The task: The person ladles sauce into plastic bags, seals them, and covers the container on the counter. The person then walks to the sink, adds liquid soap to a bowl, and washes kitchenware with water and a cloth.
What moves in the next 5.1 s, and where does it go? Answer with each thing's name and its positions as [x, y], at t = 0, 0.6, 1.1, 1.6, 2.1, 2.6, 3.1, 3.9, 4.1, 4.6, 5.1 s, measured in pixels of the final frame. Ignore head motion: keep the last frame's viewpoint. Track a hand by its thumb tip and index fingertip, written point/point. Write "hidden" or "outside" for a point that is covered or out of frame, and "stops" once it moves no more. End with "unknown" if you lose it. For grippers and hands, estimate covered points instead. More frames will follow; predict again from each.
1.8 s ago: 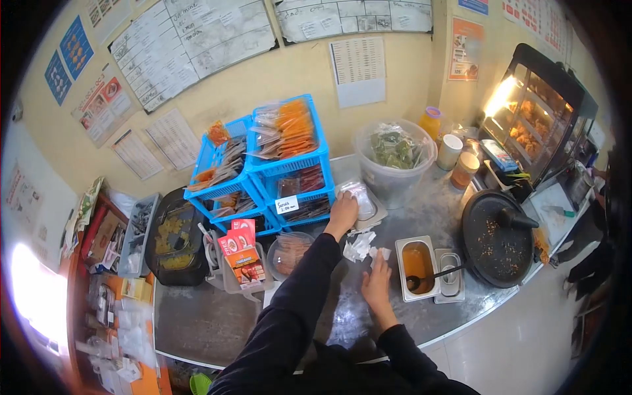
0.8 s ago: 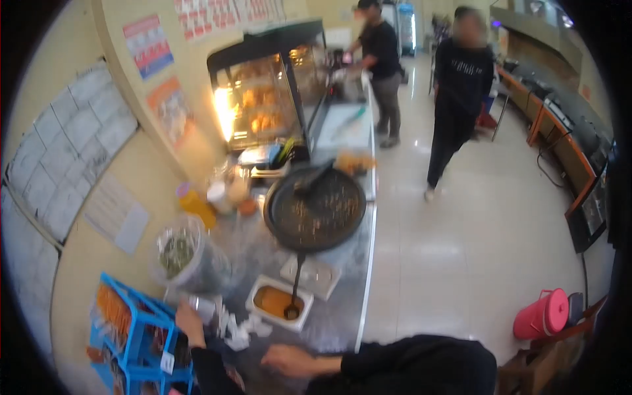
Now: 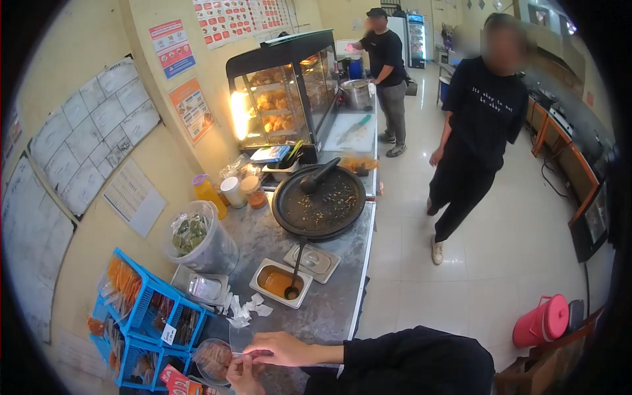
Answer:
small clear zip bag: [240, 355] [249, 366] [259, 373] [286, 385] [268, 347] [267, 330] [269, 325] [255, 314] [256, 311] [256, 272] [252, 271]
black ladle: [295, 272] [295, 272] [295, 272] [295, 272] [294, 273] [279, 266] [292, 273] [280, 261] [285, 264] [254, 233] [251, 233]
left hand: [246, 357]/[249, 355] [263, 366]/[265, 372] [283, 380]/[244, 366] [294, 389]/[277, 376] [279, 345]/[256, 344] [275, 327]/[256, 328] [276, 324]/[259, 324] [262, 312]/[245, 312] [264, 309]/[247, 308] [263, 271]/[245, 264] [259, 273]/[240, 264]
right hand: [258, 358]/[246, 350] [265, 366]/[264, 361] [274, 374]/[270, 371] [291, 392]/[287, 381] [292, 264]/[292, 260] [281, 262]/[280, 262] [290, 254]/[289, 258] [286, 241]/[287, 246] [291, 244]/[291, 248] [266, 208]/[261, 212] [263, 207]/[257, 213]

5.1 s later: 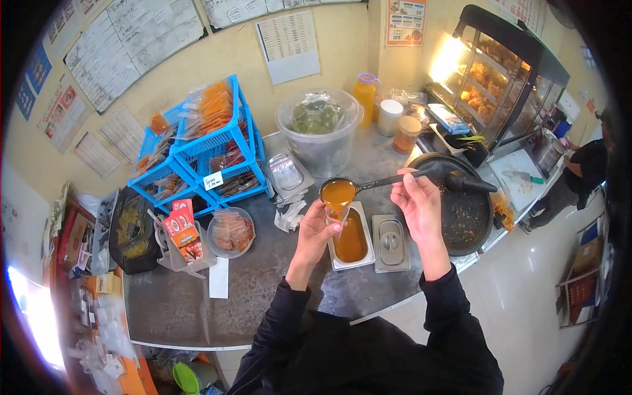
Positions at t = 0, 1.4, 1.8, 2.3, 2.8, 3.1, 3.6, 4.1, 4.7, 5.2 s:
small clear zip bag: [337, 215] [336, 221] [337, 221] [336, 218] [314, 227] [307, 231] [276, 250] [238, 263] [193, 274] [177, 279]
black ladle: [373, 184] [378, 211] [379, 211] [378, 204] [372, 235] [366, 240] stops
left hand: [340, 226]/[334, 196] [332, 225]/[335, 196] [333, 226]/[337, 197] [331, 229]/[337, 201] [319, 236]/[310, 211] [317, 238]/[299, 220] [286, 248]/[259, 238] [225, 261]/[229, 255] [181, 270]/[183, 262] [170, 270]/[171, 264]
right hand: [410, 175]/[399, 173] [413, 211]/[406, 214] [413, 215]/[405, 213] [416, 207]/[410, 200] [389, 230]/[386, 230] [396, 232]/[410, 225] [294, 259]/[294, 252] [256, 261]/[256, 253] [190, 262]/[191, 258] [172, 267]/[171, 265]

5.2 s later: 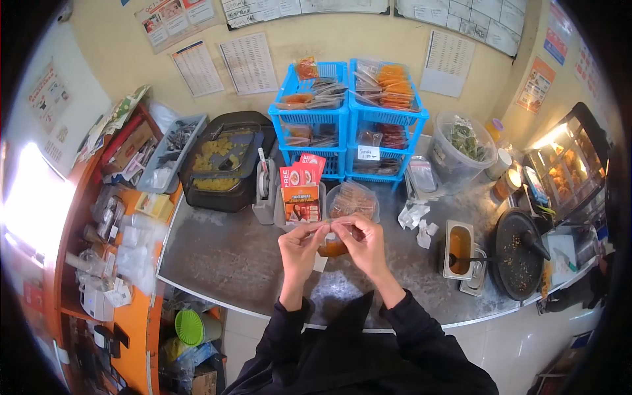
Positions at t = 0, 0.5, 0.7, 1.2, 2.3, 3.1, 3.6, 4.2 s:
small clear zip bag: [332, 242] [303, 222] [257, 167] hidden hidden hidden hidden hidden
black ladle: [471, 260] [471, 260] [471, 260] [471, 260] [471, 260] [469, 245] [452, 270] [448, 271]
steel pan lid: [475, 272] [475, 272] [475, 272] [475, 272] [475, 272] [501, 282] [472, 249] [480, 250]
left hand: [324, 229]/[325, 223] [292, 214]/[298, 214] [247, 154]/[252, 156] [275, 115]/[279, 117] [377, 218]/[377, 217] [483, 247]/[484, 242] [451, 274]/[457, 268] [443, 271]/[444, 265]
right hand: [336, 228]/[333, 225] [313, 213]/[307, 210] [332, 201]/[332, 188] [399, 234]/[399, 229] [484, 274]/[486, 272] [500, 283]/[502, 280] [472, 250]/[474, 247] [484, 252]/[496, 242]

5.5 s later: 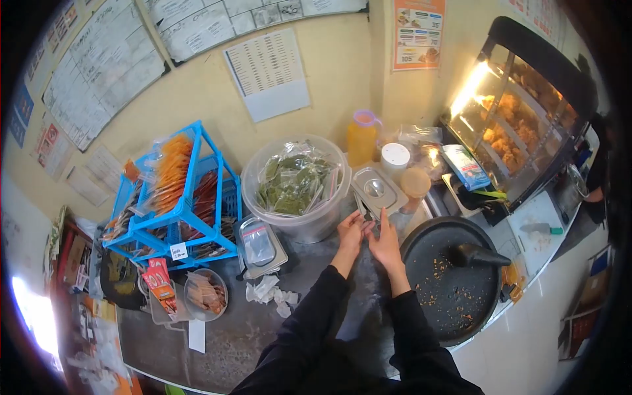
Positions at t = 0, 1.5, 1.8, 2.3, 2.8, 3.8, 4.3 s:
lidded steel pan topped with empty bags: [260, 246] [256, 248] [253, 246] [298, 209] [331, 182] [324, 196] [324, 196]
clear bucket of green packets: [296, 188] [308, 200] [330, 246] [348, 319] [348, 320] [268, 235] [266, 225]
left hand: [361, 216]/[361, 211] [257, 272]/[254, 273] [253, 272]/[251, 274] [290, 233]/[288, 233] [327, 206]/[323, 207] [265, 311]/[239, 289] [281, 329]/[254, 303]
right hand: [369, 233]/[386, 208] [328, 227]/[342, 222] [354, 295]/[368, 290] [378, 371]/[396, 359] [379, 366]/[403, 345] [279, 274]/[292, 275] [269, 266]/[284, 260]

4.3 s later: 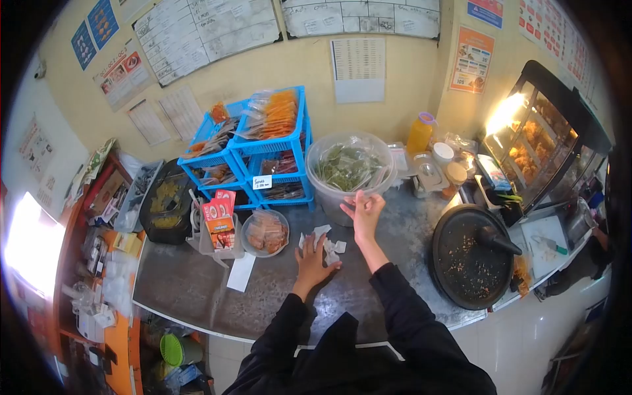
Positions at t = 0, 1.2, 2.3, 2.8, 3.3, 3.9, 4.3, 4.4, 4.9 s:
white paper scraps: [325, 246] [328, 261] outside [540, 376] hidden hidden hidden hidden [603, 251]
left hand: [341, 265]/[324, 237] [259, 273]/[261, 267] [494, 380]/[498, 376] [544, 360]/[539, 366] unknown
right hand: [360, 193]/[368, 194] [325, 267]/[332, 253] outside/[498, 393] [527, 393]/[527, 391] outside unknown

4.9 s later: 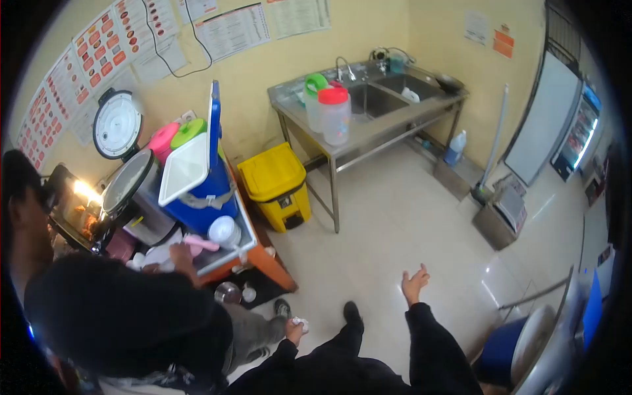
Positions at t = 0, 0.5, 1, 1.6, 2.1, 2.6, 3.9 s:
white paper scraps: [300, 325] [289, 175] [276, 150] [277, 147] [275, 131] hidden hidden
left hand: [302, 319]/[299, 314] [295, 204]/[289, 199] [272, 192]/[273, 191] [277, 177]/[277, 178] [293, 209]/[293, 210] [326, 216]/[324, 223] [337, 76]/[335, 76]
right hand: [404, 275]/[422, 265] [334, 154]/[333, 150] [321, 153]/[318, 150] [318, 152]/[315, 146] [320, 152]/[317, 146] [382, 115]/[381, 114] [343, 78]/[340, 71]

